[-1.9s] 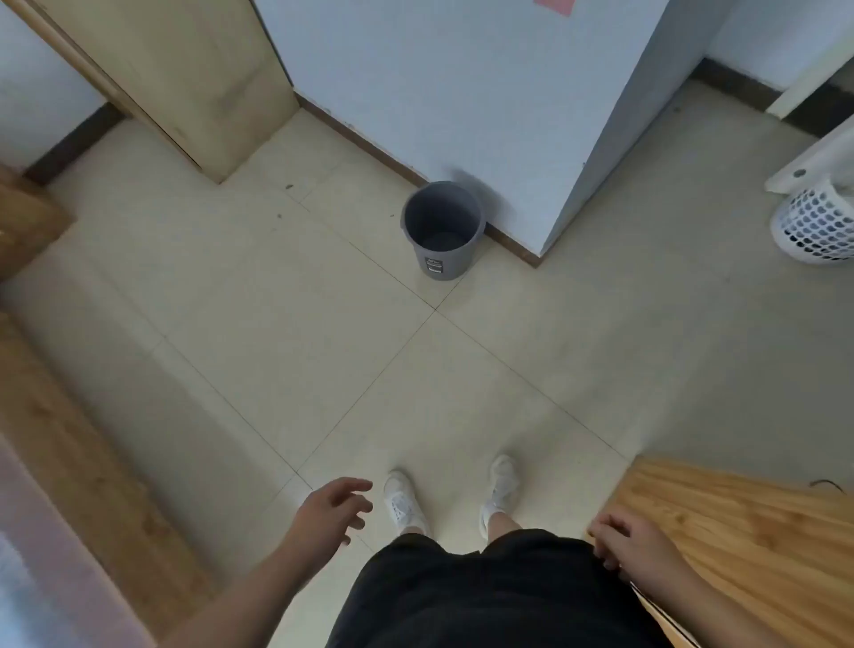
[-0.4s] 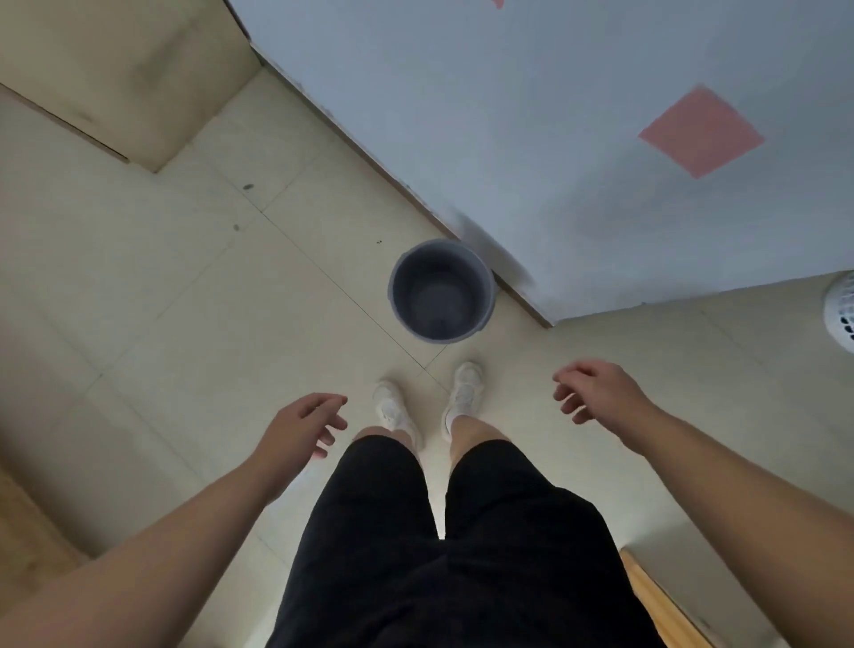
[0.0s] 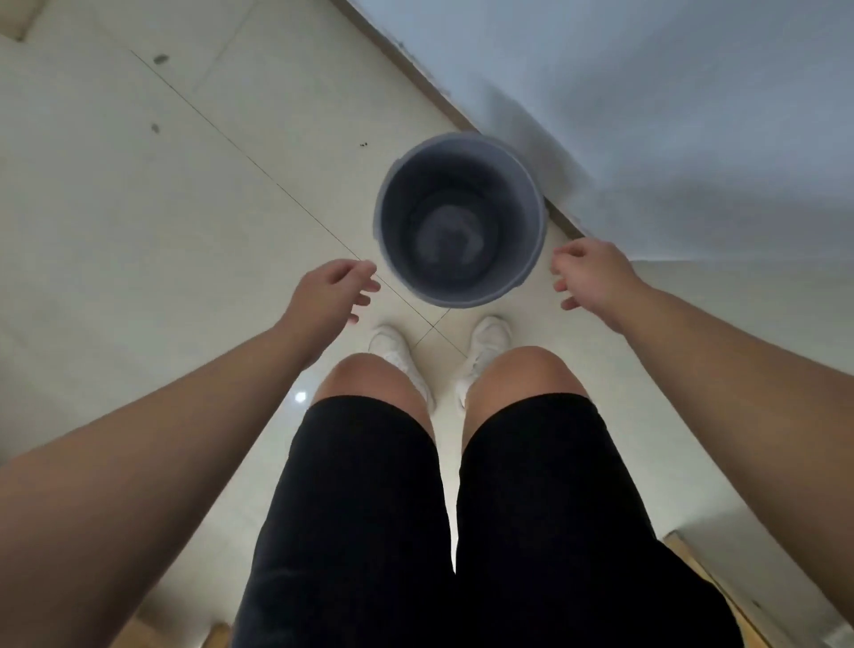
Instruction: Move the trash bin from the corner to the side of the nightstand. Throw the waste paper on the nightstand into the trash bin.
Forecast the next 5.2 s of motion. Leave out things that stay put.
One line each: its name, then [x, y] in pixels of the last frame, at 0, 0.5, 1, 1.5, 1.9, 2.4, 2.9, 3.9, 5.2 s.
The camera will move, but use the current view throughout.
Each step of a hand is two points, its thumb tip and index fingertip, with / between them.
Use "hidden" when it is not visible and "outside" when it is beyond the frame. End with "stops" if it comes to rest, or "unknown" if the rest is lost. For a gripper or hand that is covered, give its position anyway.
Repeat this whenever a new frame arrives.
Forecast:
gray plastic trash bin: [459, 219] [458, 212] [215, 198] hidden outside outside outside outside outside
left hand: [367, 262]/[376, 271] [383, 243]/[383, 228] outside unknown
right hand: [558, 260]/[554, 264] [527, 247]/[528, 235] [561, 151]/[522, 120] unknown

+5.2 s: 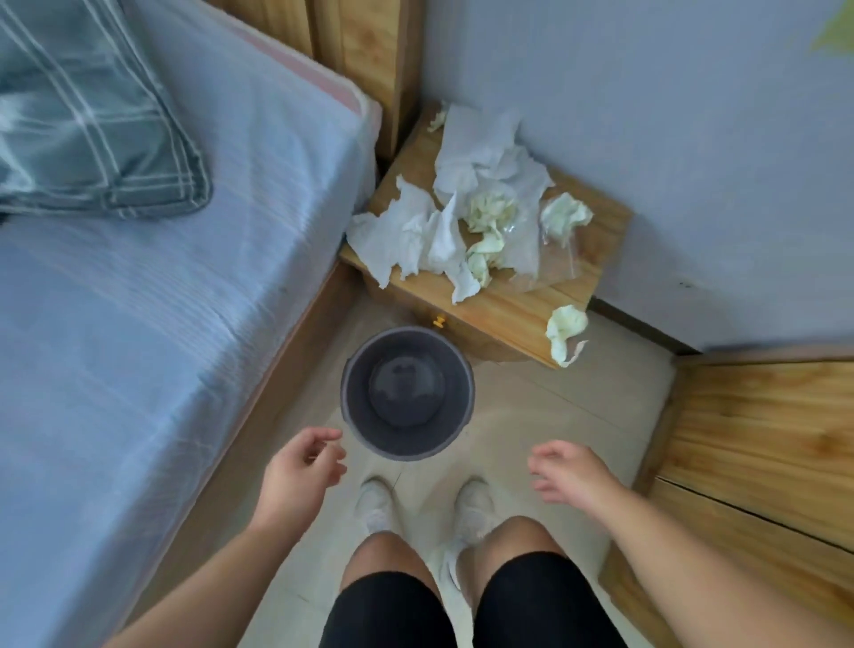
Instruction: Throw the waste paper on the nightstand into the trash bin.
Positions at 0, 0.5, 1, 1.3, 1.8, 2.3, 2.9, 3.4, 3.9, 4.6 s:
cream crumpled paper with a tail: [566, 331] [566, 331] [566, 331] [563, 320] [526, 302] [424, 428] [402, 421] hidden hidden hidden
pale green paper wad: [564, 216] [564, 216] [564, 216] [561, 219] [580, 147] [512, 256] [438, 365] hidden hidden hidden
small white tissue: hidden hidden hidden hidden hidden hidden hidden hidden [438, 237] [451, 212]
yellowish crumpled paper ball: [490, 211] [490, 211] [490, 211] [490, 211] [490, 211] [490, 211] [490, 211] [490, 211] [480, 209] [513, 164]
left hand: [328, 445]/[340, 437] [502, 411]/[513, 413] [588, 336]/[574, 272] [557, 328]/[544, 309] [521, 303]/[508, 284] [420, 430]/[400, 425] [388, 429]/[378, 437] [430, 320]/[437, 322] [449, 237]/[435, 216] [465, 210]/[471, 208]
right hand: [531, 465]/[529, 459] [640, 305]/[629, 300] [581, 223]/[555, 176] [572, 227]/[550, 207] [597, 154]/[579, 120] [516, 269]/[505, 225] [444, 368]/[444, 339] [493, 274]/[486, 275] [513, 209]/[474, 203] [516, 178]/[510, 158]

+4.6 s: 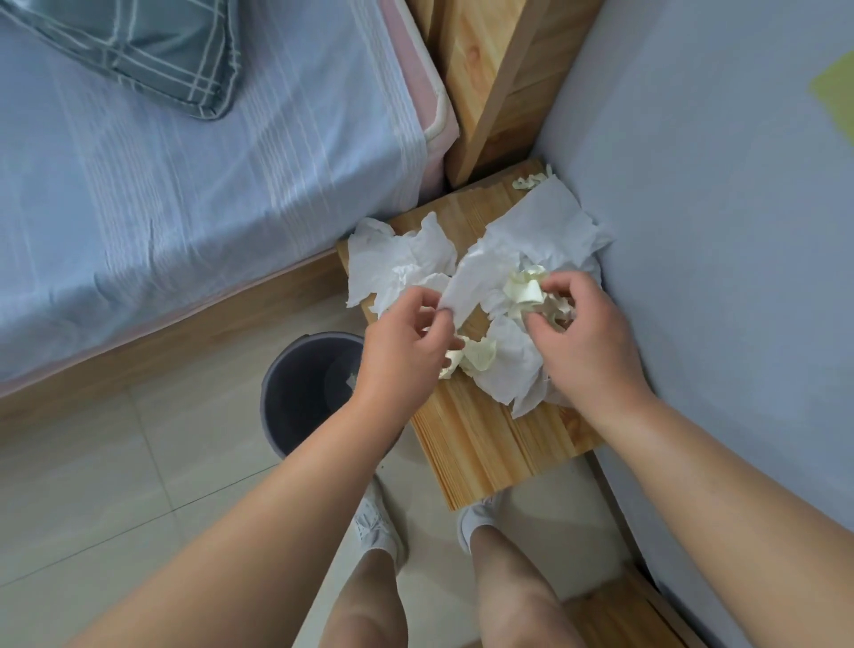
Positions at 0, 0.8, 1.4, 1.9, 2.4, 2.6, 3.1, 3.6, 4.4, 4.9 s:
small white tissue: [470, 283] [294, 436] [338, 375] [338, 375] [338, 375] [338, 375] [338, 375] [338, 375] hidden hidden
yellowish crumpled paper ball: [536, 294] [340, 411] [348, 395] hidden hidden hidden hidden hidden hidden hidden
twisted pale green paper: [471, 354] [471, 354] [471, 354] [471, 354] [511, 335] [513, 326] [336, 401] [319, 401] hidden hidden
crumpled white tissue: [422, 290] [422, 290] [422, 290] [416, 286] [440, 307] [411, 322] [282, 427] [286, 410] hidden hidden
white tissue sheet: [374, 257] [374, 257] [374, 257] [374, 257] [374, 257] [374, 257] [374, 257] [374, 257] [412, 274] [392, 273]
narrow white tissue: [424, 349] [424, 349] [424, 349] [424, 349] [424, 349] [424, 349] [424, 349] [424, 349] [443, 353] [534, 333]
left hand: [443, 305]/[450, 307] [265, 440]/[266, 443] [318, 404]/[320, 393] [405, 299]/[394, 273] [414, 303]/[423, 289] [384, 327]/[395, 313] [269, 449]/[271, 439] [274, 451]/[278, 438] [393, 286]/[395, 256] [380, 284]/[401, 295]
right hand: [529, 310]/[540, 285] [340, 420]/[347, 394] [383, 428]/[380, 422] [461, 385]/[468, 338] [531, 349]/[529, 323] [525, 343]/[526, 319] [340, 411]/[349, 391] [361, 414]/[373, 379] [460, 345]/[456, 343] [555, 336]/[546, 342]

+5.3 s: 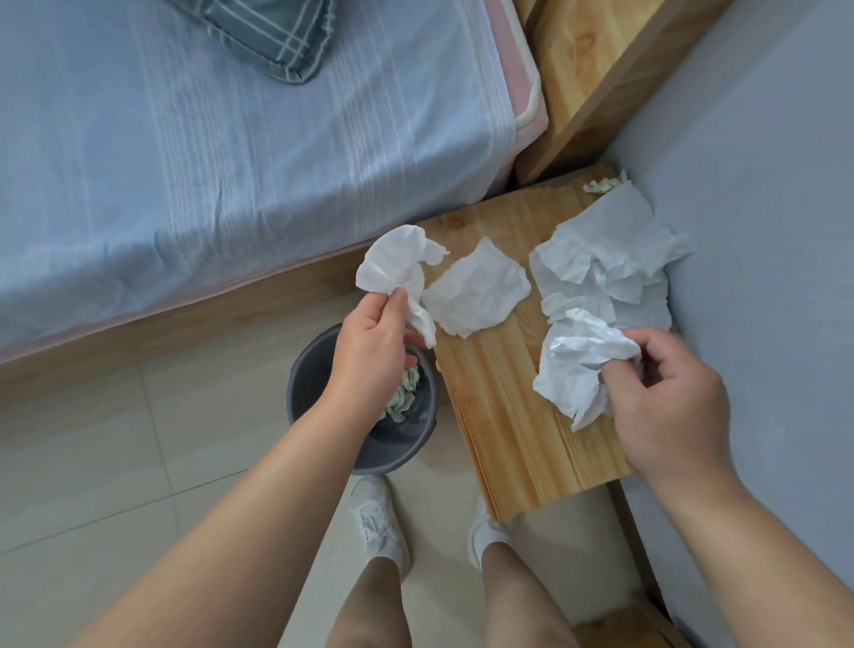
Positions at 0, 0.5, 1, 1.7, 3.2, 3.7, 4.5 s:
white tissue sheet: [399, 269] [306, 422] [333, 407] hidden hidden hidden hidden
narrow white tissue: [590, 342] [393, 406] hidden hidden hidden hidden hidden
flat white tissue: [476, 289] [476, 289] [476, 289] [476, 289] [315, 404] hidden hidden
wrinkled white tissue: [570, 386] [570, 386] [570, 386] [570, 386] [366, 409] hidden hidden
creased white tissue: [566, 294] [566, 294] [566, 294] [566, 294] [566, 294] [566, 294] [564, 315]
large white tissue: [622, 234] [622, 234] [622, 234] [622, 234] [622, 234] [622, 234] [608, 247]
left hand: [399, 288]/[422, 302] [296, 435]/[310, 443] [336, 434]/[333, 424] [494, 325]/[500, 277] [317, 424]/[320, 411] [395, 390]/[399, 378] [561, 334]/[571, 315]
right hand: [607, 353]/[600, 356] [404, 402]/[402, 417] [399, 440]/[413, 417] [551, 392]/[559, 341] [380, 415]/[389, 393] [479, 402]/[475, 395] [642, 271]/[636, 289]

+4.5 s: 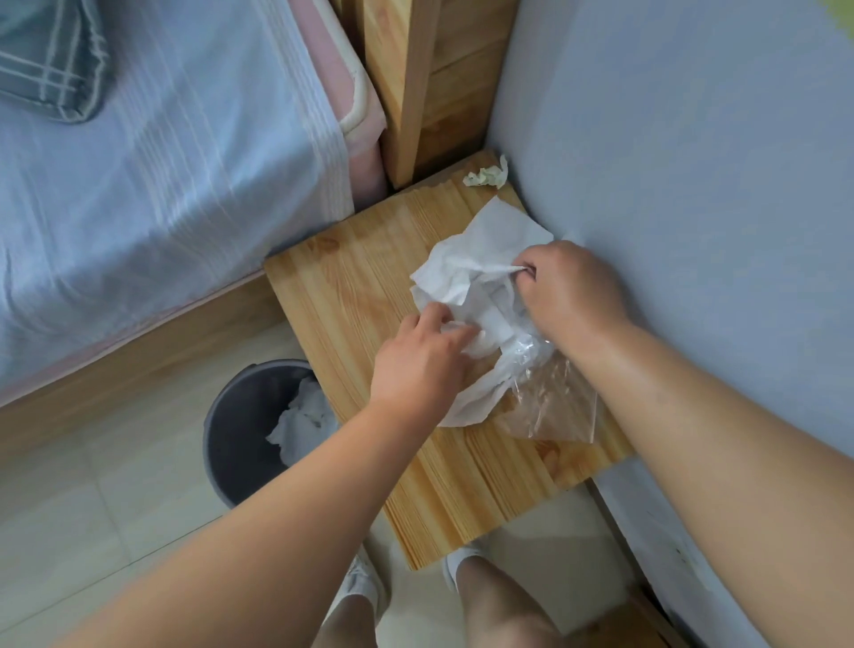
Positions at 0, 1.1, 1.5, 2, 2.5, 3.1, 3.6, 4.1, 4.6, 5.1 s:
creased white tissue: [460, 329] [207, 470] [224, 481] hidden hidden hidden hidden hidden hidden hidden
large white tissue: [500, 243] [271, 419] [286, 457] hidden hidden hidden hidden hidden hidden hidden
small crumpled white tissue: [447, 278] [447, 278] [447, 278] [447, 278] [447, 278] [386, 305] [199, 471] [197, 491] hidden hidden
broad white tissue: [504, 318] [504, 318] [504, 318] [504, 318] [504, 318] [490, 288] [264, 351] [229, 452] [255, 458] hidden
left hand: [459, 351]/[469, 327] [173, 478]/[180, 472] [209, 490]/[208, 476] [240, 454]/[252, 441] [454, 333]/[446, 276] [386, 303]/[394, 305] [202, 472]/[208, 469] [199, 494]/[201, 487] [220, 481]/[204, 462] [426, 411]/[409, 347]
right hand: [531, 268]/[530, 288] [259, 445]/[269, 472] [279, 468]/[297, 450] [318, 473]/[317, 463] [501, 330]/[520, 273] [546, 275]/[525, 269] [342, 355]/[317, 337] [266, 466]/[254, 469] [275, 490]/[286, 452] [530, 426]/[526, 407]

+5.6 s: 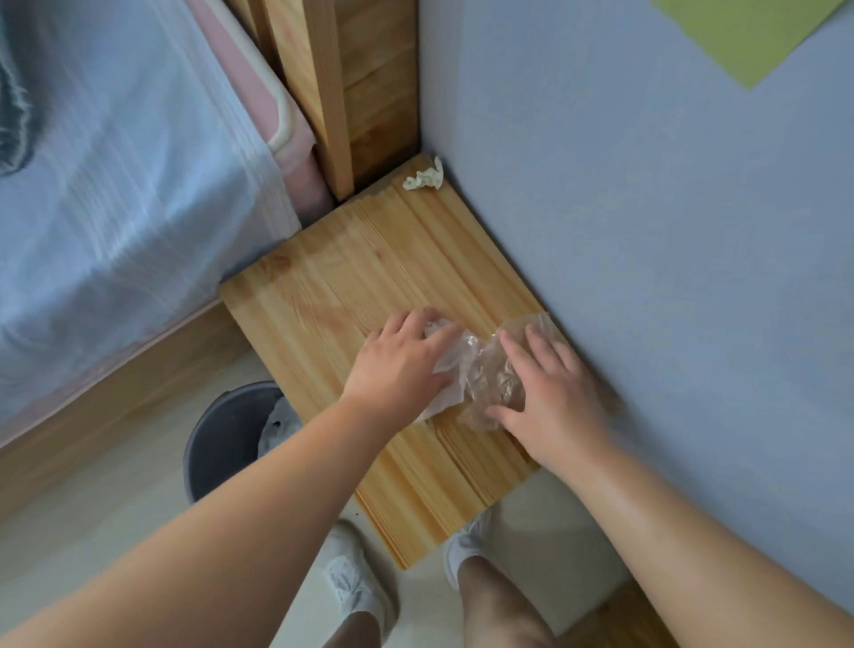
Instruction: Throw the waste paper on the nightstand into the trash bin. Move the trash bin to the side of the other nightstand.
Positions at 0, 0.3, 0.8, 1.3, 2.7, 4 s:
gray plastic trash bin: [247, 444] [247, 444] [247, 444] [247, 444] [271, 463] hidden
tapered white tissue: [450, 366] [436, 305] [459, 216] [366, 367] hidden hidden
clear plastic bag: [503, 374] [505, 370] [494, 363] [404, 393] hidden hidden
left hand: [454, 370]/[462, 319] [427, 280]/[431, 277] [449, 197]/[447, 198] [347, 351]/[353, 337] [211, 493]/[197, 480] unknown
right hand: [485, 409]/[505, 329] [524, 382]/[525, 372] [504, 368]/[506, 372] [421, 387]/[419, 384] [324, 474]/[355, 453] unknown

